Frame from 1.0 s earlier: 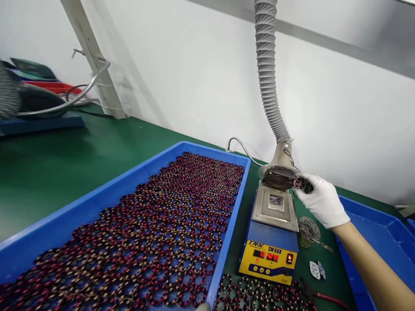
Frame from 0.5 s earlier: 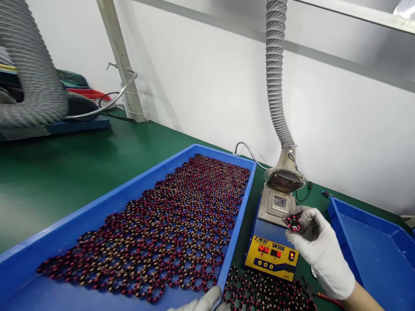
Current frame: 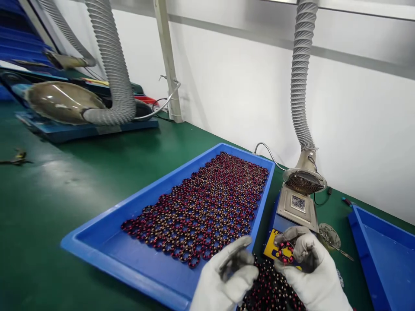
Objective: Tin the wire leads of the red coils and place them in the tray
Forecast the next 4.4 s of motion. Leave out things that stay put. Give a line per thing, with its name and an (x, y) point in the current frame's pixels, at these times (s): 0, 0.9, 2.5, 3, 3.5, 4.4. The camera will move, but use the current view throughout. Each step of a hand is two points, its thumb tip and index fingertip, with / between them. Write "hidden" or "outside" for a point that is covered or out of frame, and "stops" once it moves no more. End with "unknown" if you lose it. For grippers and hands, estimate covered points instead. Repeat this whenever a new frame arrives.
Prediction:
red wire-wound coil: (286, 252) (270, 274) hidden hidden hidden hidden
right hand: (281, 260)/(297, 264) (264, 277)/(283, 293) unknown

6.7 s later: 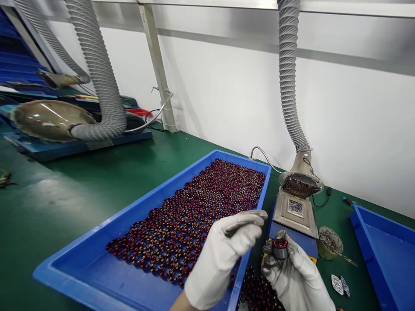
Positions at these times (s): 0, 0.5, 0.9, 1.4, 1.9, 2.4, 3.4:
red wire-wound coil: (280, 248) (281, 256) (282, 247) (282, 253) (281, 255) (275, 253) (272, 252)
left hand: (264, 237)/(269, 225) (265, 238)/(263, 238) (267, 249)/(276, 253) (265, 231)/(267, 225) (268, 244)/(271, 223) (267, 229)/(265, 214) (267, 231)/(266, 216)
right hand: (290, 251)/(280, 241) (292, 263)/(278, 244) (282, 252)/(285, 241) (278, 269)/(284, 271) (270, 266)/(278, 272) (269, 259)/(275, 274) (267, 258)/(274, 270)

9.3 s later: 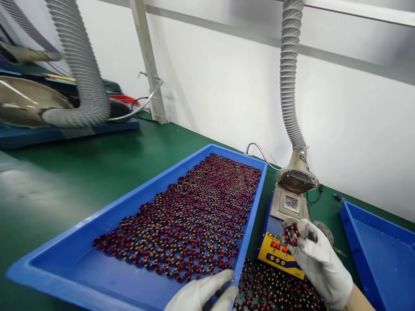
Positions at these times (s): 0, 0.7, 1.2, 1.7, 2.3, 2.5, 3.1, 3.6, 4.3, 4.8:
red wire-wound coil: (292, 234) outside (196, 298) hidden hidden hidden hidden hidden hidden hidden
red wire-wound coil: hidden hidden hidden hidden hidden hidden (278, 235) (279, 222) (279, 231) (271, 235)
right hand: (301, 243)/(303, 236) outside/(209, 295) (242, 288)/(232, 271) (230, 266)/(226, 254) (241, 305)/outside outside (280, 243)/(281, 222) (284, 228)/(284, 212) (298, 226)/(292, 216) (277, 238)/(270, 227)

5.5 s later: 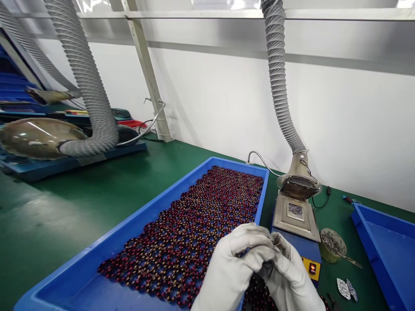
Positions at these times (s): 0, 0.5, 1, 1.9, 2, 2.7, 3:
red wire-wound coil: (270, 255) (270, 251) (266, 256) (273, 257) (272, 254) (280, 257) (275, 260)
left hand: (263, 250)/(272, 250) (254, 239)/(262, 238) (260, 251)/(267, 252) (260, 257)/(273, 261) (255, 252)/(265, 261) (268, 244)/(266, 227) (260, 246)/(259, 229)
right hand: (272, 256)/(270, 243) (275, 251)/(269, 239) (276, 255)/(266, 240) (281, 259)/(275, 248) (277, 261)/(278, 250) (273, 260)/(278, 281) (269, 267)/(275, 287)

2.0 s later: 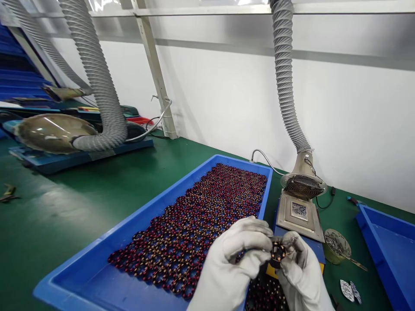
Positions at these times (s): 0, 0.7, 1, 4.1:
red wire-wound coil: (278, 252) (285, 256) (280, 258) (317, 198)
left hand: (261, 250)/(272, 258) (273, 242)/(272, 225) (266, 244)/(265, 227) unknown
right hand: (282, 259)/(283, 248) (278, 259)/(284, 279) (274, 265)/(280, 285) (310, 193)/(309, 194)

